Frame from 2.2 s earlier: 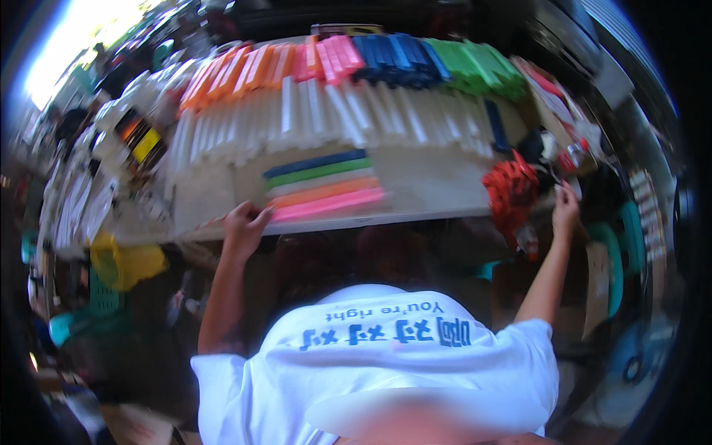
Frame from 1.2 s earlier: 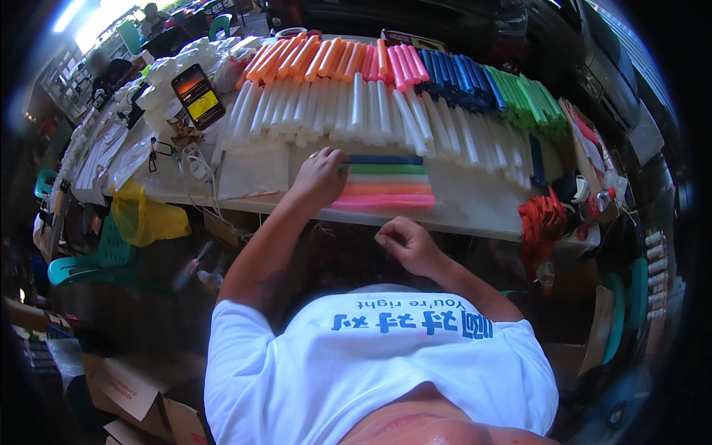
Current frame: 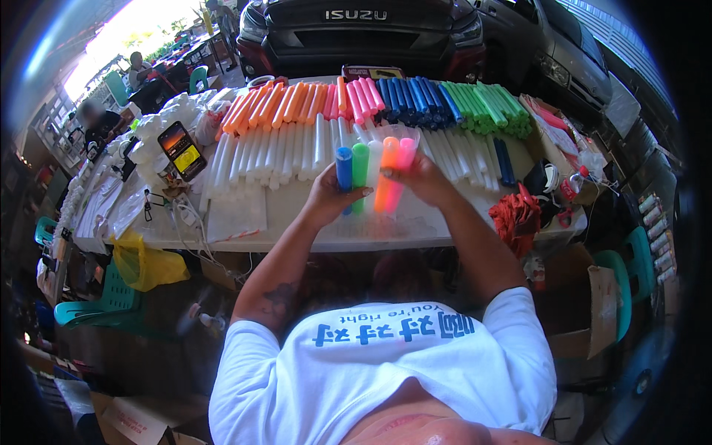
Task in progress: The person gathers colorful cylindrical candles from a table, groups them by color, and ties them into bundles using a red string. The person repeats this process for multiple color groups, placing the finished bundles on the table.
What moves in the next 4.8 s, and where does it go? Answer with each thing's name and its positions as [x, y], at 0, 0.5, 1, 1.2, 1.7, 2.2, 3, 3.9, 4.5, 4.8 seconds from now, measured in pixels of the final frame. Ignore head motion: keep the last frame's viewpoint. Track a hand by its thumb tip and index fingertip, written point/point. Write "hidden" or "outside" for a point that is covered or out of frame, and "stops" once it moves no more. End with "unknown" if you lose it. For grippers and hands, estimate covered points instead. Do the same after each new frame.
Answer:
left hand: [367, 187]/[361, 166] [366, 153]/[355, 132] [360, 156]/[330, 131] [357, 155]/[339, 137] [350, 136]/[344, 139] [353, 138]/[358, 135] [368, 163]/[372, 129] [373, 159]/[376, 142] [377, 155]/[382, 139] [378, 155]/[384, 138]
right hand: [382, 169]/[380, 147] [381, 151]/[393, 119] [389, 153]/[417, 125] [392, 152]/[408, 132] [399, 135]/[406, 139] [403, 137]/[397, 132] [397, 154]/[397, 134] [556, 189]/[550, 194] [496, 154]/[485, 158] [392, 129]/[421, 144]

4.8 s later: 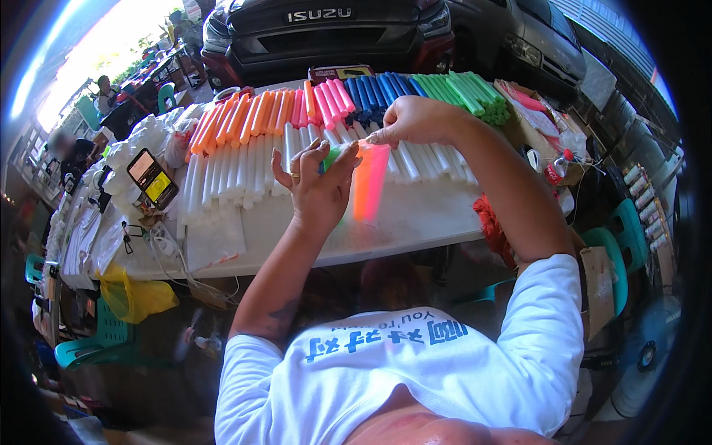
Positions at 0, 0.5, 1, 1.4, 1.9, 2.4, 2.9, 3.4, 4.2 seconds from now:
left hand: [351, 165]/[355, 146] [351, 167]/[346, 141] [327, 168]/[315, 139] [327, 163]/[314, 136] [346, 163]/[333, 138] [360, 164]/[345, 144] [352, 163]/[333, 138] [336, 177]/[305, 143] [352, 172]/[328, 146]
right hand: [363, 137]/[396, 147] [403, 184]/[398, 173] [538, 175]/[532, 183] [543, 192]/[542, 191] [498, 167]/[487, 164] [372, 143]/[389, 153] [372, 146]/[365, 131] [538, 177]/[534, 184] [424, 142]/[413, 152]

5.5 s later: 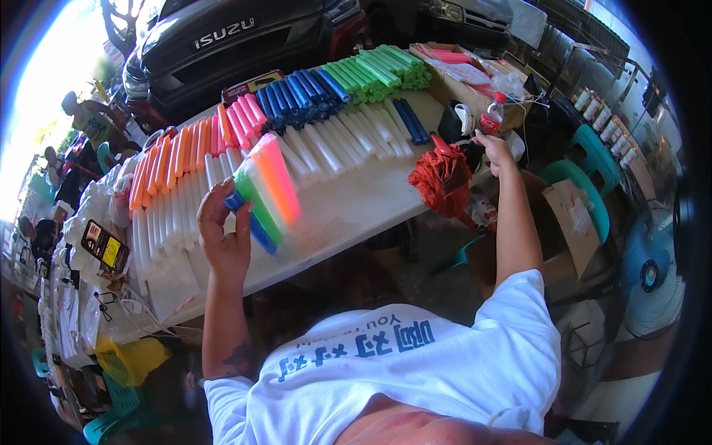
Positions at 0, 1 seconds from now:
right hand: [477, 130]/[473, 135] [255, 161]/[263, 171]

